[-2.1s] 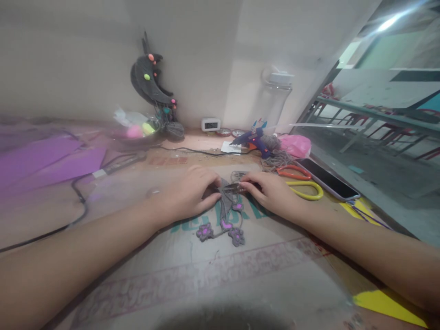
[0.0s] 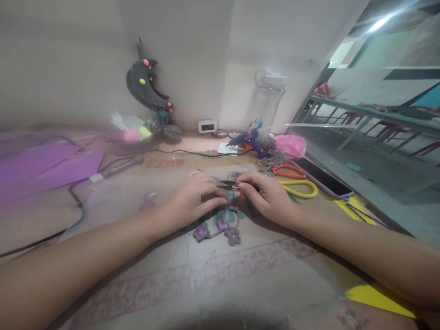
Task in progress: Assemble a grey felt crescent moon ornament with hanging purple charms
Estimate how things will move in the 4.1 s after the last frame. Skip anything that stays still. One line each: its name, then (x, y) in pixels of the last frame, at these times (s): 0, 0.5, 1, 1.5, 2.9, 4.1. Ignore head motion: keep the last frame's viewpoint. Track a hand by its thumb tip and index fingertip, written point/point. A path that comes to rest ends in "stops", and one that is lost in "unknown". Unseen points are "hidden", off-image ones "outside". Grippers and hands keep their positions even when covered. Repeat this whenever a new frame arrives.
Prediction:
left hand: (227, 202)/(226, 202) (214, 170)/(210, 177) (218, 182)/(221, 178) (215, 179)/(213, 181) (214, 178)/(208, 184) (209, 186)/(208, 176)

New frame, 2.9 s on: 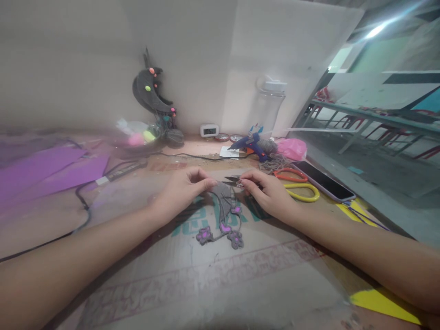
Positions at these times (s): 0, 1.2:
left hand: (216, 181)/(210, 187) (211, 189)/(210, 180)

